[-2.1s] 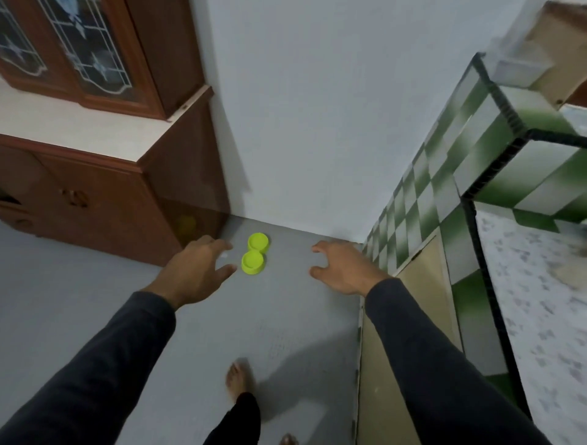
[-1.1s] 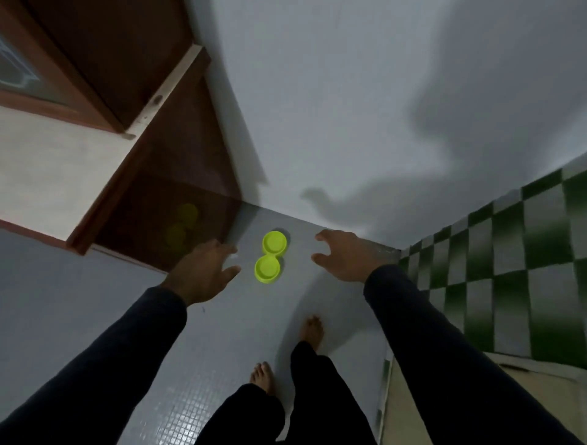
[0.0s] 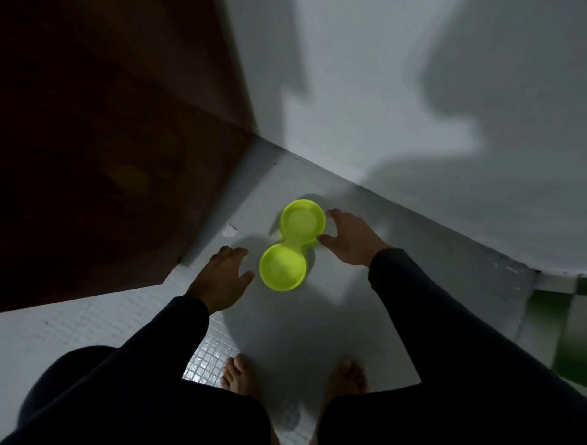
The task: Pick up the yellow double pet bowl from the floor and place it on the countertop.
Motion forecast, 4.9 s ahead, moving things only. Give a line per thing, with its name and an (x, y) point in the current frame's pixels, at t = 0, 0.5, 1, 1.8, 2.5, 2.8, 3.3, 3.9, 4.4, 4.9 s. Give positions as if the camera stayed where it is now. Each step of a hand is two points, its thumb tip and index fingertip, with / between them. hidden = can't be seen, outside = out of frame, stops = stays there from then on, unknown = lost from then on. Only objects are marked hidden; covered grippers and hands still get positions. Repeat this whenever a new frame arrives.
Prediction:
yellow double pet bowl: (293, 245) (292, 244) (293, 244) (290, 248) (293, 244) (296, 242) (326, 237) hidden hidden hidden
left hand: (252, 272)/(244, 250) (266, 269)/(254, 250) (267, 270)/(260, 255) (247, 249)/(254, 235) (244, 230)/(248, 228) (243, 224)/(249, 221) (224, 202)/(249, 204) unknown
right hand: (319, 237)/(332, 213) (314, 227)/(328, 207) (316, 227)/(326, 210) (322, 222)/(327, 223) (342, 228)/(335, 226) (353, 226)/(344, 224) (450, 210)/(422, 207) unknown

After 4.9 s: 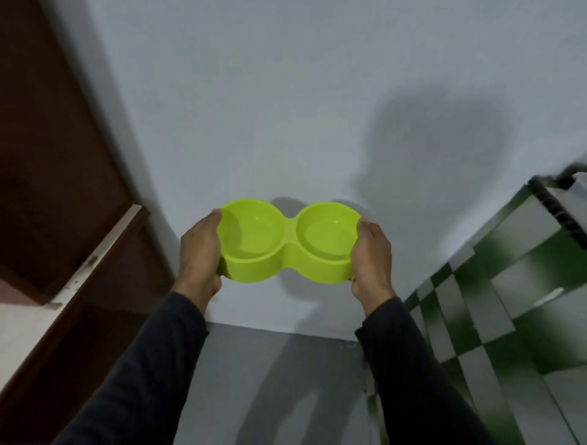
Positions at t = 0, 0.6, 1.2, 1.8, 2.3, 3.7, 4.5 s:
yellow double pet bowl: (290, 239) (350, 312) outside hidden hidden hidden hidden
left hand: (221, 208)/(224, 211) (282, 243)/(286, 242) outside/(441, 440) unknown
right hand: (366, 220)/(355, 221) (477, 343)/(445, 332) outside unknown

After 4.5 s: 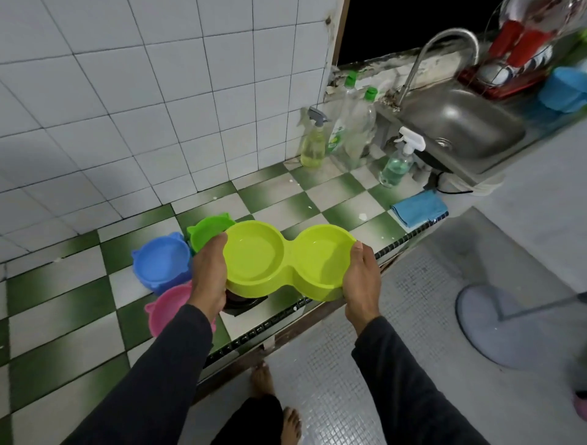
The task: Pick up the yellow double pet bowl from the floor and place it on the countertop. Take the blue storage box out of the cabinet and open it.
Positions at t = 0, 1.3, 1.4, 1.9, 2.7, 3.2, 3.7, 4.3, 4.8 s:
yellow double pet bowl: (289, 259) (305, 222) (306, 222) stops
left hand: (225, 235)/(230, 239) (261, 197)/(262, 197) (263, 198)/(263, 195) (270, 200)/(271, 195) (278, 203)/(274, 192) (288, 206)/(277, 197) (276, 214)/(263, 218) (225, 248)/(206, 252) (153, 361)/(140, 341)
right hand: (362, 244)/(352, 240) (352, 217)/(347, 217) (352, 219)/(346, 220) (344, 239)/(343, 240) (338, 244)/(338, 237) (336, 232)/(340, 223) (331, 216)/(332, 212) (300, 219)/(299, 209) (251, 294)/(254, 277)

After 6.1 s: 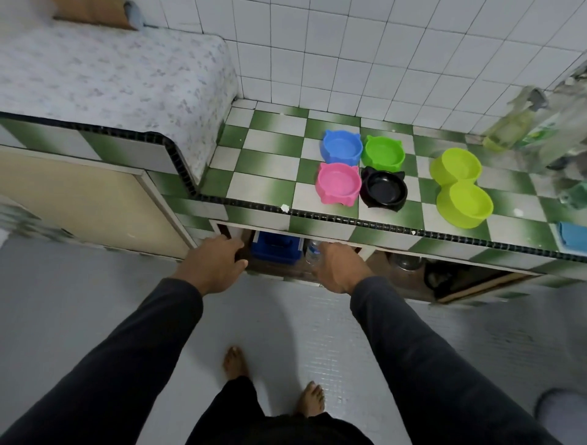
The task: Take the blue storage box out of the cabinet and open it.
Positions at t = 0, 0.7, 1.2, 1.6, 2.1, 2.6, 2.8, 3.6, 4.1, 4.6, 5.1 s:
blue storage box with handle: (277, 247) (277, 247) (277, 247) (277, 247) (277, 247) (275, 243) (275, 243) (276, 243) (273, 256) (265, 274) (252, 267)
left hand: (247, 259)/(243, 244) (237, 251)/(234, 237) (250, 264)/(245, 253) (255, 260)/(252, 252) (261, 247)/(258, 238) (265, 238)/(261, 227) (267, 236)/(262, 225) (267, 236)/(261, 224) (262, 252)/(256, 239) (253, 274)/(245, 259) (237, 270)/(229, 251)
right hand: (317, 265)/(318, 257) (281, 261)/(292, 247) (283, 268)/(292, 258) (284, 266)/(290, 262) (287, 251)/(295, 243) (288, 242)/(297, 233) (288, 240)/(298, 230) (288, 241)/(298, 231) (285, 256)/(295, 244) (281, 276)/(293, 262) (276, 271)/(291, 254)

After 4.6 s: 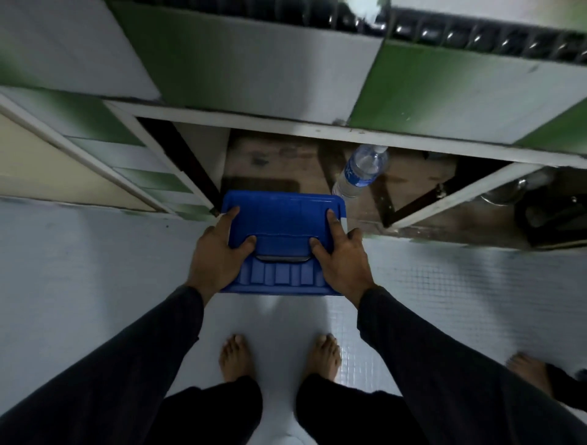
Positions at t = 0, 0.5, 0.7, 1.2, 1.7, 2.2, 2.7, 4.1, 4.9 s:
blue storage box with handle: (283, 242) (259, 270) (213, 270) hidden hidden hidden outside outside outside
left hand: (252, 236)/(233, 206) (206, 254)/(174, 195) (149, 235)/(104, 144) unknown
right hand: (313, 238)/(334, 208) (332, 253)/(367, 193) (349, 240)/(399, 152) unknown

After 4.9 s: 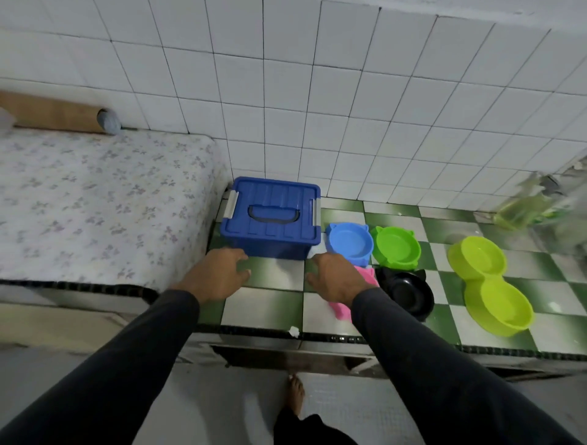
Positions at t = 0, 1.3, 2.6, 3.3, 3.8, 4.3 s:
left hand: (248, 269)/(244, 254) (309, 428)/(299, 404) (321, 364)/(309, 338) (330, 350)/(326, 332) (330, 347)/(321, 329) (329, 348)/(321, 332)
right hand: (311, 274)/(318, 274) (368, 430)/(374, 410) (327, 349)/(340, 328) (319, 340)/(325, 325) stops

